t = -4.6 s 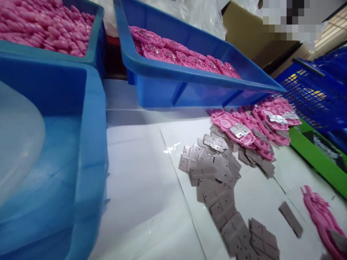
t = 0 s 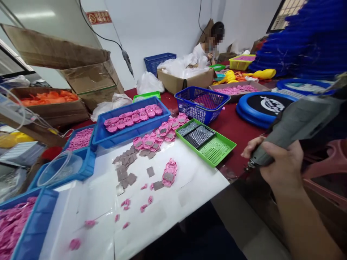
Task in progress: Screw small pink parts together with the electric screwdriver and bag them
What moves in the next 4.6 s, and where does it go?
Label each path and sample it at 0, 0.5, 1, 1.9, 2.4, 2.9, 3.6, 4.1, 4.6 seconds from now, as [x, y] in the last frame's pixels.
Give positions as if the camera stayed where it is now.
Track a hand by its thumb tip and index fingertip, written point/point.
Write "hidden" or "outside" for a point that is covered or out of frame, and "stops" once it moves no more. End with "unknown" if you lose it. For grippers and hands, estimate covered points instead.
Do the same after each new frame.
grey electric screwdriver: [293, 127] [289, 124] [263, 112] [256, 114] [251, 117] [257, 130] [235, 146] [232, 144] [230, 142]
pink plastic toy shell with grey plate: [170, 173] [170, 173] [170, 173] [194, 174] [207, 176] [208, 178] [211, 180] stops
right hand: [257, 142]/[265, 141] [258, 139]/[263, 139] [235, 121]/[241, 128] [228, 124]/[235, 121] [226, 127]/[234, 123] [243, 131]/[245, 128] [215, 159]/[219, 151] unknown

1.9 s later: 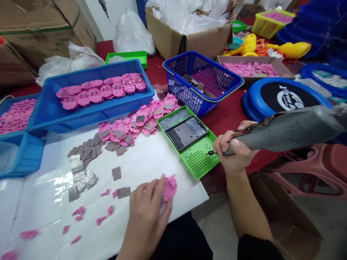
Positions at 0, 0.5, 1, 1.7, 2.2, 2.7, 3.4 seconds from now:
grey electric screwdriver: [282, 133] [271, 136] [280, 175] [233, 208] [229, 203] [225, 198] [274, 116]
pink plastic toy shell with grey plate: [168, 188] [183, 192] [183, 195] [187, 194] [187, 194] [189, 191] [186, 195]
left hand: [165, 192]/[165, 174] [190, 192]/[192, 185] [193, 196]/[193, 190] [195, 193]/[192, 194] [194, 192]/[192, 192] [195, 190]/[193, 189] [193, 194]/[191, 191]
right hand: [228, 137]/[240, 131] [224, 140]/[238, 133] [253, 167]/[257, 159] [193, 202]/[203, 191] unknown

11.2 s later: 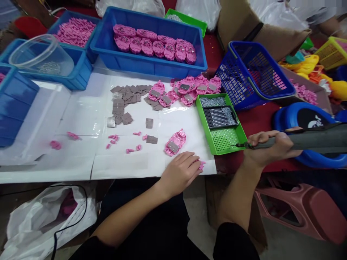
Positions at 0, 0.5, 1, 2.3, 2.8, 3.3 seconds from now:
grey electric screwdriver: [301, 140] [306, 181] [277, 191] [259, 166] [259, 164] [297, 162]
right hand: [276, 139]/[290, 133] [316, 181]/[324, 167] [274, 190]/[277, 173] [230, 158]/[242, 153] [242, 168]/[246, 156] [317, 157]/[321, 146]

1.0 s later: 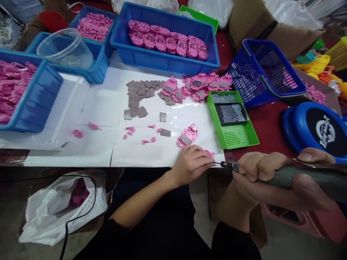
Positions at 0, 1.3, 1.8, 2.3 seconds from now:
grey electric screwdriver: [293, 176] [275, 155] [274, 154] [305, 157]
left hand: [214, 164]/[214, 162] [211, 161]/[213, 155] [211, 162]/[212, 158] [213, 164]/[211, 160]
right hand: [291, 174]/[293, 160] [245, 149]/[257, 144] [257, 157]/[260, 147] [326, 152]/[330, 142]

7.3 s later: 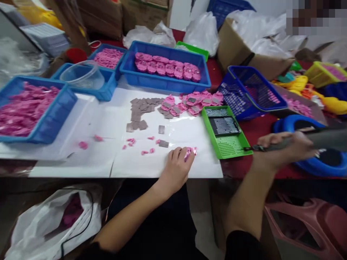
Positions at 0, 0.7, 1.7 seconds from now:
grey electric screwdriver: [306, 142] [298, 123] [299, 147]
pink plastic toy shell with grey plate: [188, 153] [200, 167] [201, 168]
left hand: [183, 162]/[194, 152] [207, 168]/[206, 165] [208, 168]/[208, 166]
right hand: [298, 132]/[290, 139] [264, 122]/[271, 129] [279, 140]/[286, 135]

